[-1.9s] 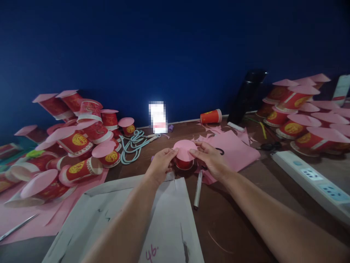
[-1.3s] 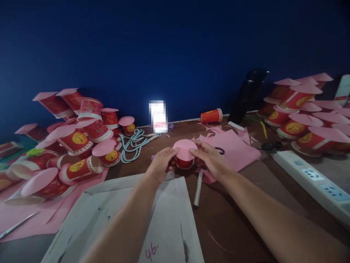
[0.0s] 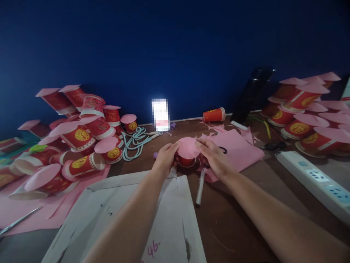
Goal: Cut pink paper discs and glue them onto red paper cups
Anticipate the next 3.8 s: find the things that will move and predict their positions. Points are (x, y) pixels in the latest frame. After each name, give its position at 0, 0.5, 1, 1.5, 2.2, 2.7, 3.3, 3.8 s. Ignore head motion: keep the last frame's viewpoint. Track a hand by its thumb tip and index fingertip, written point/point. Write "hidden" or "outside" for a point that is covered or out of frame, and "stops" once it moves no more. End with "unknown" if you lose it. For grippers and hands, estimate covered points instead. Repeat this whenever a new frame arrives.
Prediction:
left hand: (182, 142)/(178, 150) (182, 141)/(178, 150) (187, 145)/(179, 151) (187, 147)/(179, 151) (176, 137)/(178, 134) (184, 143)/(186, 139) (181, 144)/(183, 134) (182, 148)/(183, 136)
right hand: (195, 144)/(194, 141) (187, 150)/(193, 140) (188, 150)/(191, 142) (190, 151)/(191, 144) (193, 148)/(196, 125) (187, 151)/(191, 129) (190, 154)/(198, 127) (187, 157)/(197, 130)

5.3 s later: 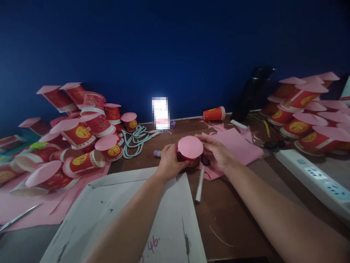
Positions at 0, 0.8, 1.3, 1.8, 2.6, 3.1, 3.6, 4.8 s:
red paper cup with pink disc: (190, 150) (191, 151) (190, 151) (185, 150) (186, 157) (187, 149) stops
left hand: (190, 161)/(182, 145) (187, 162)/(183, 147) (186, 162)/(184, 146) (186, 157)/(185, 143) (182, 159)/(187, 149) (187, 159)/(185, 142) (183, 160)/(181, 145) (183, 150)/(185, 138)
right hand: (199, 143)/(195, 137) (199, 145)/(195, 142) (198, 151)/(192, 143) (196, 149)/(189, 141) (193, 145)/(187, 145) (204, 137)/(196, 138) (198, 141)/(193, 144) (181, 159)/(188, 130)

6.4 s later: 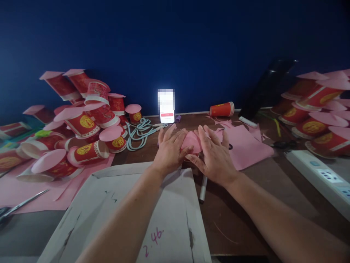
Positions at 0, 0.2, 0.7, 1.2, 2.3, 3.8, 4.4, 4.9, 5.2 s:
red paper cup with pink disc: (192, 145) (192, 146) (192, 145) (191, 146) (195, 146) (200, 145) (199, 142) (197, 143) (194, 145)
left hand: (192, 147)/(188, 132) (192, 146)/(188, 132) (191, 147)/(188, 133) (192, 147)/(187, 130) (188, 145)/(188, 130) (201, 140)/(195, 119) (203, 136)/(195, 117) (203, 158)/(188, 139) (195, 154)/(187, 140)
right hand: (187, 156)/(199, 125) (188, 154)/(199, 124) (185, 152)/(198, 121) (187, 154)/(197, 124) (186, 158)/(193, 133) (191, 156)/(191, 149) (189, 156)/(189, 147) (189, 152)/(195, 135) (190, 154)/(192, 138)

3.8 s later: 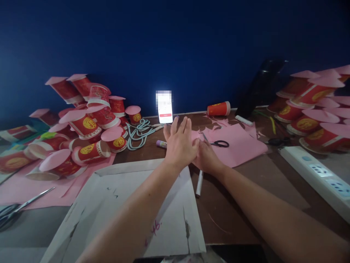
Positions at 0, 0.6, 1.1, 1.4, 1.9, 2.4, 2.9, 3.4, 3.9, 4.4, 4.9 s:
red paper cup with pink disc: (196, 142) (195, 140) (192, 141) (190, 143) (182, 138) (165, 133) (110, 127) (97, 125) (95, 130) (96, 129) (98, 129)
left hand: (197, 138)/(191, 119) (199, 134)/(191, 116) (198, 155)/(185, 137) (192, 151)/(183, 138) (185, 146)/(173, 136) (173, 138)/(159, 133) (127, 131)/(105, 131) (111, 128)/(95, 134) (108, 133)/(89, 137) (106, 135)/(88, 135) unknown
right hand: (188, 153)/(188, 147) (187, 154)/(186, 145) (186, 150)/(192, 134) (187, 151)/(188, 136) (183, 155)/(188, 134) (182, 157)/(189, 135) (181, 157)/(187, 140) (181, 155)/(186, 142) (181, 155)/(185, 143) (181, 155)/(185, 142) (192, 143)/(192, 136)

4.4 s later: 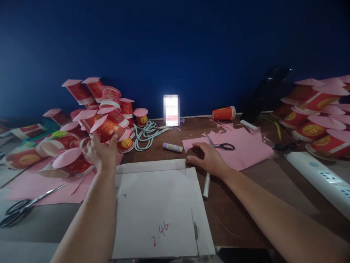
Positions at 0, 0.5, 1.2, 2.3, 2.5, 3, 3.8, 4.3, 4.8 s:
small black-handled scissors: (220, 145) (220, 145) (216, 151) (255, 140) (254, 138) (243, 137) (245, 136) (247, 138) (247, 138)
purple glue stick: (173, 148) (173, 148) (173, 148) (173, 148) (173, 148) (173, 148) (175, 144) (183, 137) (181, 139)
pink paper sheet with scalloped cut edge: (237, 148) (237, 148) (240, 142) (227, 143) (225, 139) (216, 137) (226, 138) stops
right hand: (189, 157)/(192, 145) (200, 145)/(200, 138) (220, 147)/(217, 143) (268, 140)/(267, 136) (267, 142)/(265, 138) (241, 141)/(246, 139) (247, 140)/(251, 130) (212, 181)/(197, 175) (215, 175)/(209, 175)

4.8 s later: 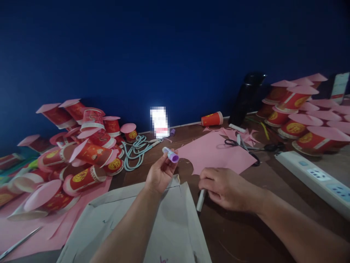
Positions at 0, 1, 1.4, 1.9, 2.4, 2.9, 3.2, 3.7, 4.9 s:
purple glue stick: (171, 155) (177, 166) (175, 162) (174, 158) (179, 161) (182, 164) (182, 161) (180, 161) (171, 158)
white marker pen: (202, 197) (215, 168) (214, 167) (212, 168) (208, 168) (204, 170) (197, 182) (199, 188) (199, 188)
left hand: (167, 154)/(170, 150) (177, 163)/(180, 155) (181, 162)/(179, 154) (180, 162)/(171, 145) (179, 162)/(174, 148) (182, 164)/(180, 150) (182, 164)/(173, 143) (180, 163)/(176, 156) (176, 162)/(178, 152)
right hand: (210, 190)/(204, 191) (211, 172)/(208, 170) (211, 173)/(208, 169) (209, 174)/(204, 169) (206, 175)/(202, 170) (204, 179)/(200, 172) (201, 189)/(191, 168) (213, 156)/(209, 153) (171, 134)/(175, 135)

